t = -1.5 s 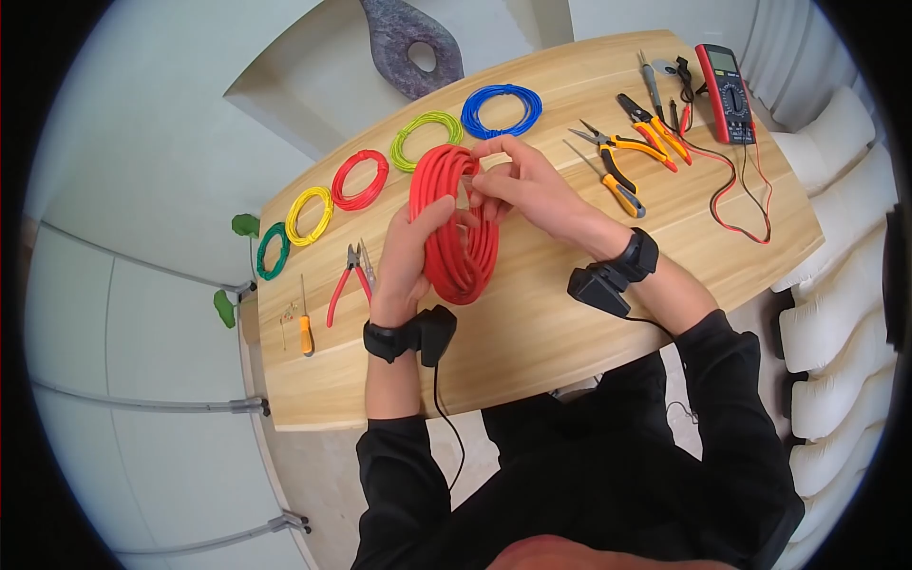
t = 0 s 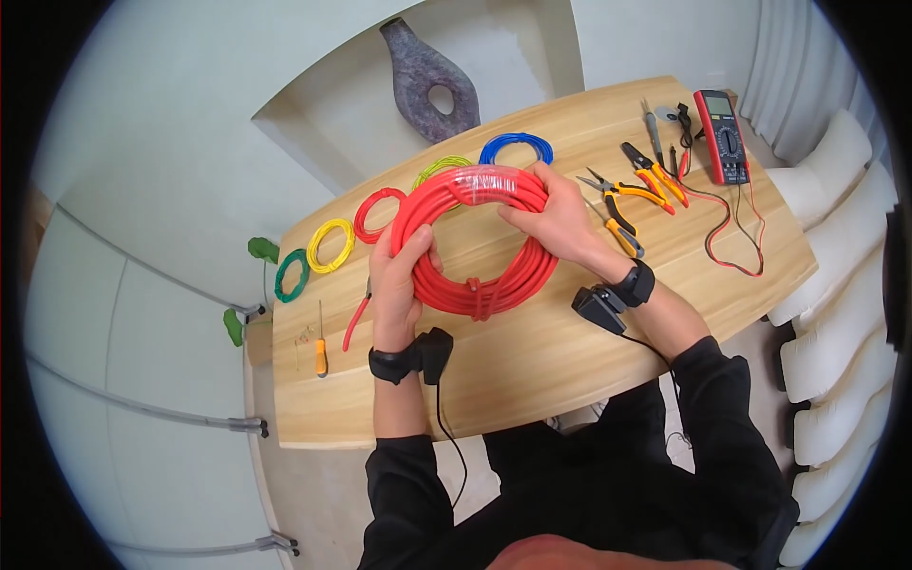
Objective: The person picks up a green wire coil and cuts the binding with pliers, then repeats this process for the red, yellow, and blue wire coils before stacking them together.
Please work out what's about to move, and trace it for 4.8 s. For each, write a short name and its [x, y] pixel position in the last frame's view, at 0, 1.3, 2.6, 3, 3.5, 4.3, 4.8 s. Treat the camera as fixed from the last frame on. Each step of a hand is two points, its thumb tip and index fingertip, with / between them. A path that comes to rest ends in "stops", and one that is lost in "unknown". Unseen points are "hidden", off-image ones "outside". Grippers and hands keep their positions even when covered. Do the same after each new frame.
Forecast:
large thick red cable coil: [475, 241] [474, 257] [493, 269] [495, 273] [489, 271] [473, 265] [475, 265]
left hand: [424, 229]/[426, 213] [436, 220]/[436, 227] [521, 273]/[522, 266] [515, 278]/[518, 269] [504, 275]/[506, 262] [459, 242]/[471, 237] [461, 246]/[473, 242]
right hand: [502, 209]/[517, 192] [499, 226]/[508, 198] [506, 234]/[508, 234] [501, 245]/[518, 252] [493, 245]/[498, 256] [479, 292]/[500, 285] [485, 292]/[500, 286]

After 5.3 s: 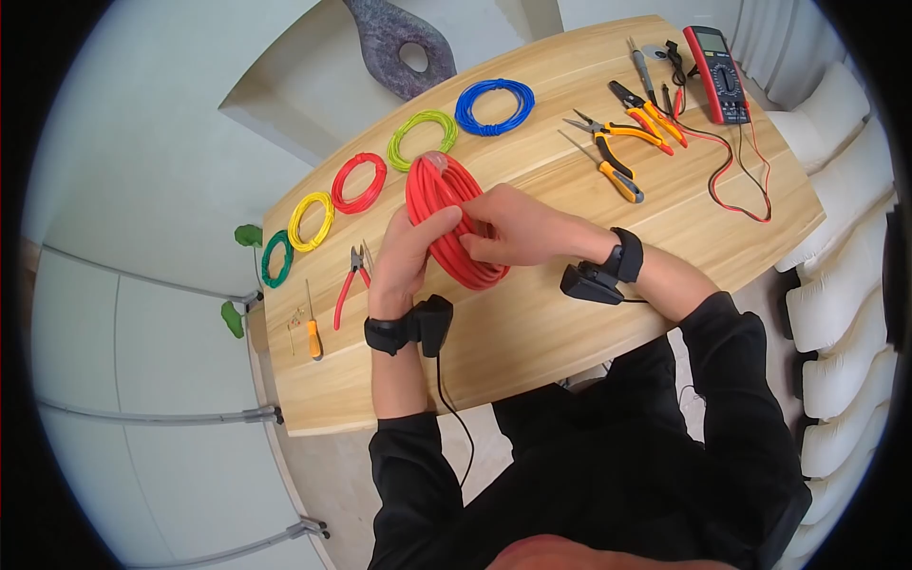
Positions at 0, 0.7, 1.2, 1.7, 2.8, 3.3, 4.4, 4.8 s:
large thick red cable coil: [456, 221] [456, 219] [462, 220] [460, 212] [493, 220] [488, 221] [434, 232] [445, 218]
left hand: [448, 203]/[457, 189] [441, 217]/[444, 192] [453, 214]/[456, 190] [458, 202]/[464, 188] [475, 219]/[483, 199] [472, 227]/[479, 203] [438, 233]/[430, 213] [449, 221]/[442, 201]
right hand: [470, 245]/[481, 235] [461, 242]/[462, 243] [471, 245]/[486, 245] [477, 239]/[488, 242] [481, 242]/[487, 237] [489, 254]/[476, 244] [425, 223]/[415, 225] [437, 204]/[429, 207]

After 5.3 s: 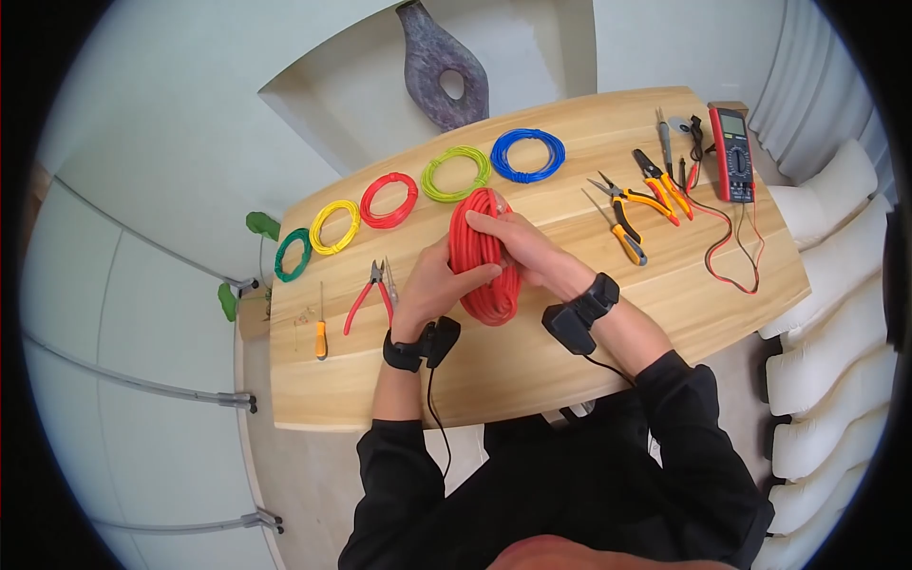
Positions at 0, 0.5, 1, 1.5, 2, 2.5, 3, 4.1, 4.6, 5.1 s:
left hand: [496, 268]/[487, 239] [494, 277]/[484, 234] [496, 272]/[486, 234] [496, 257]/[488, 233] [472, 239]/[477, 238] [498, 270]/[491, 251] [505, 260]/[470, 234] [490, 247]/[463, 231] [487, 244]/[461, 230] [480, 240]/[455, 230]
right hand: [473, 209]/[462, 234] [478, 219]/[467, 235] [476, 209]/[473, 235] [477, 209]/[472, 237] [499, 187]/[505, 225] [503, 191]/[506, 189] [487, 207]/[502, 225] [500, 196]/[507, 217] [507, 187]/[510, 214] [510, 202]/[503, 200]

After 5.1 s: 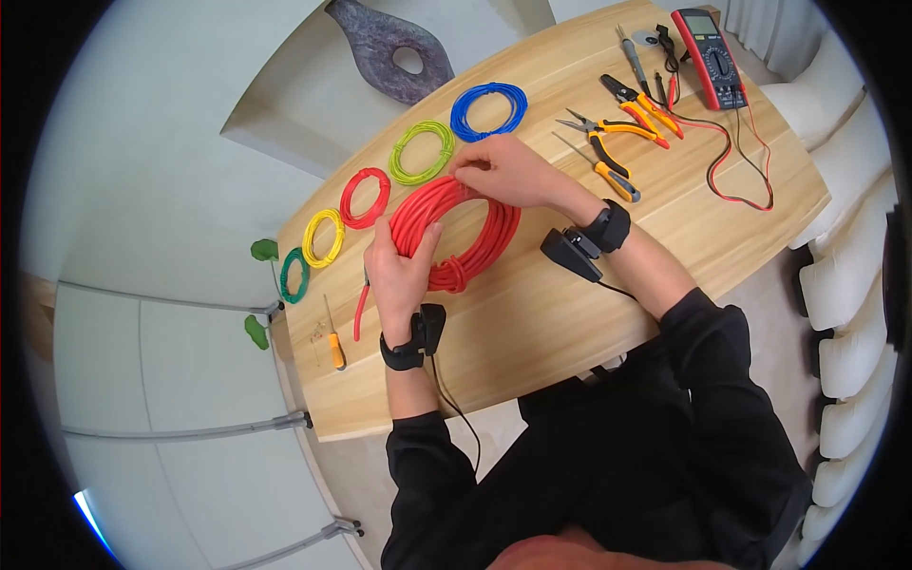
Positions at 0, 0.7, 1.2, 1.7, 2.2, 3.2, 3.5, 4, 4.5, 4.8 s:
left hand: [437, 224]/[411, 220] [429, 225]/[409, 219] [431, 225]/[410, 220] [435, 230]/[412, 219] [432, 244]/[412, 220] [458, 237]/[398, 188] [453, 236]/[398, 192] [450, 235]/[401, 188] [449, 246]/[426, 203] [453, 254]/[440, 218]
right hand: [461, 173]/[456, 173] [463, 192]/[459, 177] [463, 197]/[470, 183] [465, 202]/[476, 186] [470, 207]/[465, 206] [463, 219]/[476, 210] [461, 211]/[467, 209] [467, 220]/[465, 215] [467, 232]/[470, 222] [470, 239]/[477, 229]

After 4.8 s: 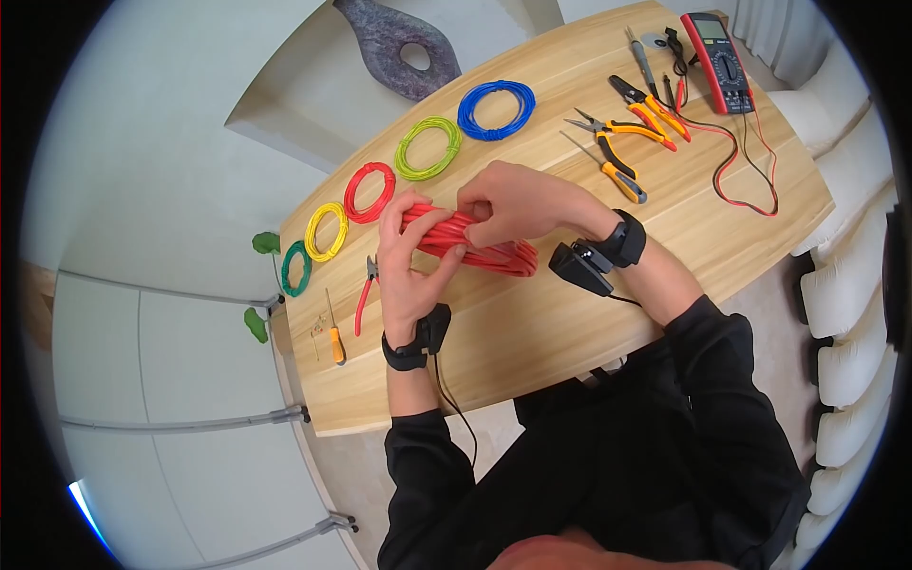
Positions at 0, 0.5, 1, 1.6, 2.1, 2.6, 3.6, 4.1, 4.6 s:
large thick red cable coil: [467, 239] [466, 239] [462, 239] [455, 239] [452, 238] [457, 238] [457, 238] [454, 241] [440, 249]
left hand: [459, 250]/[447, 214] [455, 246]/[442, 213] [444, 242]/[428, 211] [432, 232]/[417, 209] [432, 227]/[417, 206] [438, 232]/[425, 209] [432, 233]/[428, 208] [431, 238]/[427, 216] [424, 236]/[414, 220]
right hand: [477, 236]/[484, 226] [468, 233]/[477, 222] [460, 225]/[468, 220] [453, 223]/[445, 211] [464, 217]/[450, 217] [461, 222]/[461, 214] [453, 228]/[449, 209] [458, 230]/[454, 209] [453, 228]/[442, 217]

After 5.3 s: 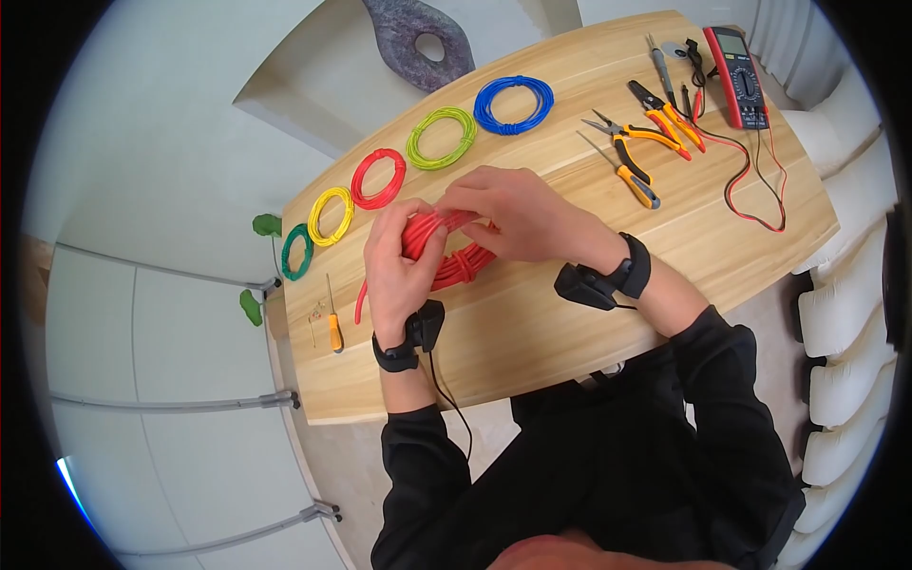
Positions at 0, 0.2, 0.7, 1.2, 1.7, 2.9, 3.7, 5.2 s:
right hand: [466, 225]/[449, 212] [466, 224]/[448, 212] [467, 219]/[436, 208] [473, 221]/[433, 207] [476, 226]/[458, 203] [487, 232]/[489, 210] stops

